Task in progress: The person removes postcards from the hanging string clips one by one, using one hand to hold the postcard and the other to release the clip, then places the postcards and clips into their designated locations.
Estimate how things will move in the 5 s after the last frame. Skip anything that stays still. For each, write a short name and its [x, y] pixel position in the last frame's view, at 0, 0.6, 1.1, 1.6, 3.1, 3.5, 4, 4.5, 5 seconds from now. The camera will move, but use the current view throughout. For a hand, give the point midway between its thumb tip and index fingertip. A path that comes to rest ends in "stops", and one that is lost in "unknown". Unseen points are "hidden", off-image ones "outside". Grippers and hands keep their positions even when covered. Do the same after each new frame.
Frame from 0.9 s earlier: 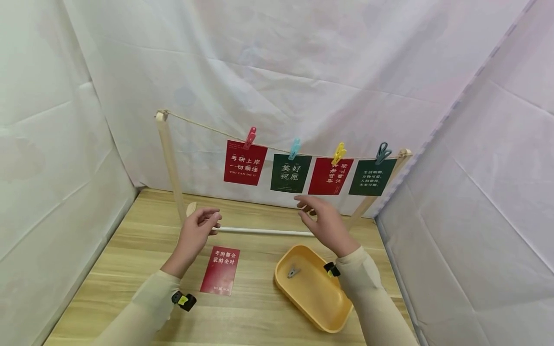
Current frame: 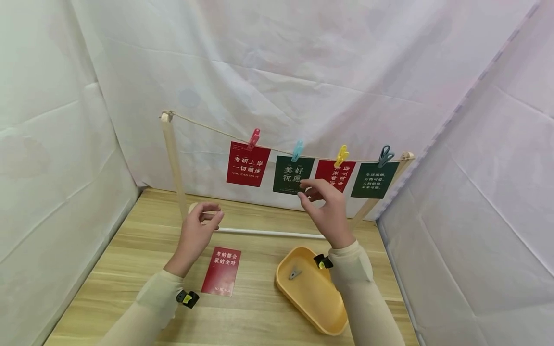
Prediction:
left hand: [220, 210] [220, 204] [224, 198] [227, 192] [232, 185] [232, 188] stops
right hand: [299, 190] [301, 171] [297, 162] [295, 155] [267, 137] [258, 132] [255, 133] stops

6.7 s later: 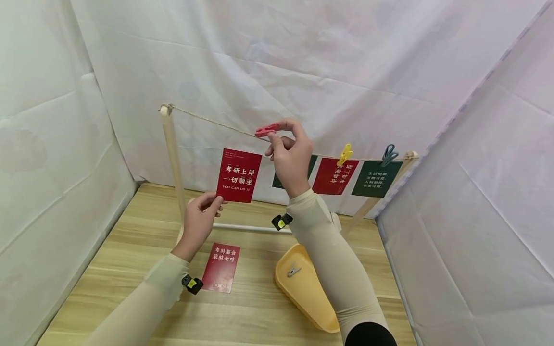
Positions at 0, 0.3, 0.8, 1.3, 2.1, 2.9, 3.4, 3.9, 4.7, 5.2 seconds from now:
red postcard reading 考研上岸 一切顺遂: [239, 176] [238, 176] [237, 179] [231, 193] [227, 202] [224, 213] [223, 221] [223, 231] [219, 245] [221, 255]
red clothes clip: [267, 130] [266, 131] [274, 135] [289, 144] [309, 159] [323, 176] [326, 194] [328, 211] [304, 250] [301, 275]
left hand: [222, 197] [221, 198] [221, 201] [213, 216] [210, 225] [208, 236] [207, 245] [207, 254] [202, 266] [203, 274]
right hand: [270, 127] [270, 126] [278, 129] [294, 139] [317, 155] [329, 173] [332, 190] [329, 203] [298, 252] [295, 281]

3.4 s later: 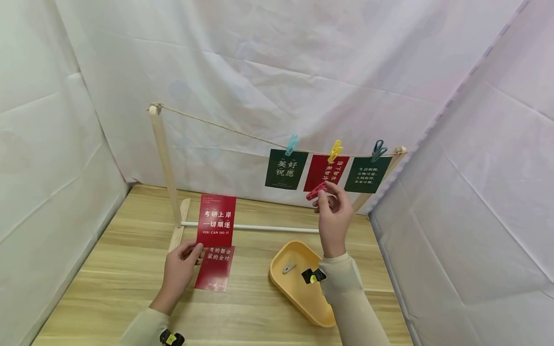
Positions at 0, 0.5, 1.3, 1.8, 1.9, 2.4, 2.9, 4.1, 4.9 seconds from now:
red postcard reading 考研上岸 一切顺遂: [216, 220] [217, 230] [213, 245] [215, 254] [215, 255] [214, 256] [213, 255] [213, 260] [230, 252]
red clothes clip: [317, 190] [319, 207] [297, 246] [295, 271] [297, 274] [295, 279] [296, 276] hidden [302, 273]
left hand: [201, 245] [201, 254] [196, 266] [197, 274] [197, 275] [197, 274] [197, 276] [194, 276] [217, 217]
right hand: [324, 186] [321, 200] [292, 249] [290, 278] [290, 281] [293, 286] [296, 280] [293, 271] [320, 198]

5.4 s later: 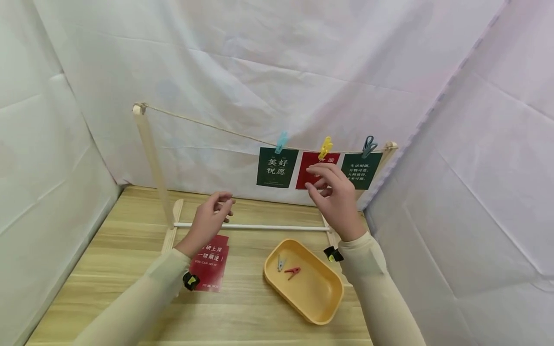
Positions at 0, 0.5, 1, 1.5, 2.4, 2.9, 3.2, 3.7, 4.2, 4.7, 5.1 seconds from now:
left hand: [232, 199] [247, 183] [257, 180] [257, 180] [259, 185] [259, 187] [259, 189] [259, 191] [260, 192] stops
right hand: [307, 178] [311, 175] [314, 176] [312, 171] [307, 164] [305, 153] [298, 149] [286, 147] [281, 142] [280, 139] [281, 135]

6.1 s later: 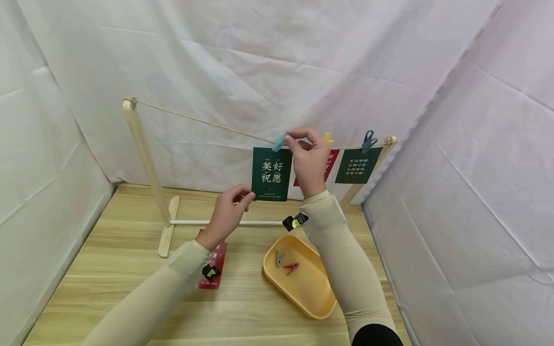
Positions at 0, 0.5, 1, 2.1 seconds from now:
green postcard reading 美好祝愿: [271, 174] [271, 177] [268, 178] [257, 182]
light blue clothes clip: [280, 142] [289, 135] [293, 133] [304, 139]
left hand: [254, 194] [253, 197] [251, 199] [242, 202]
right hand: [286, 133] [297, 127] [302, 125] [315, 132]

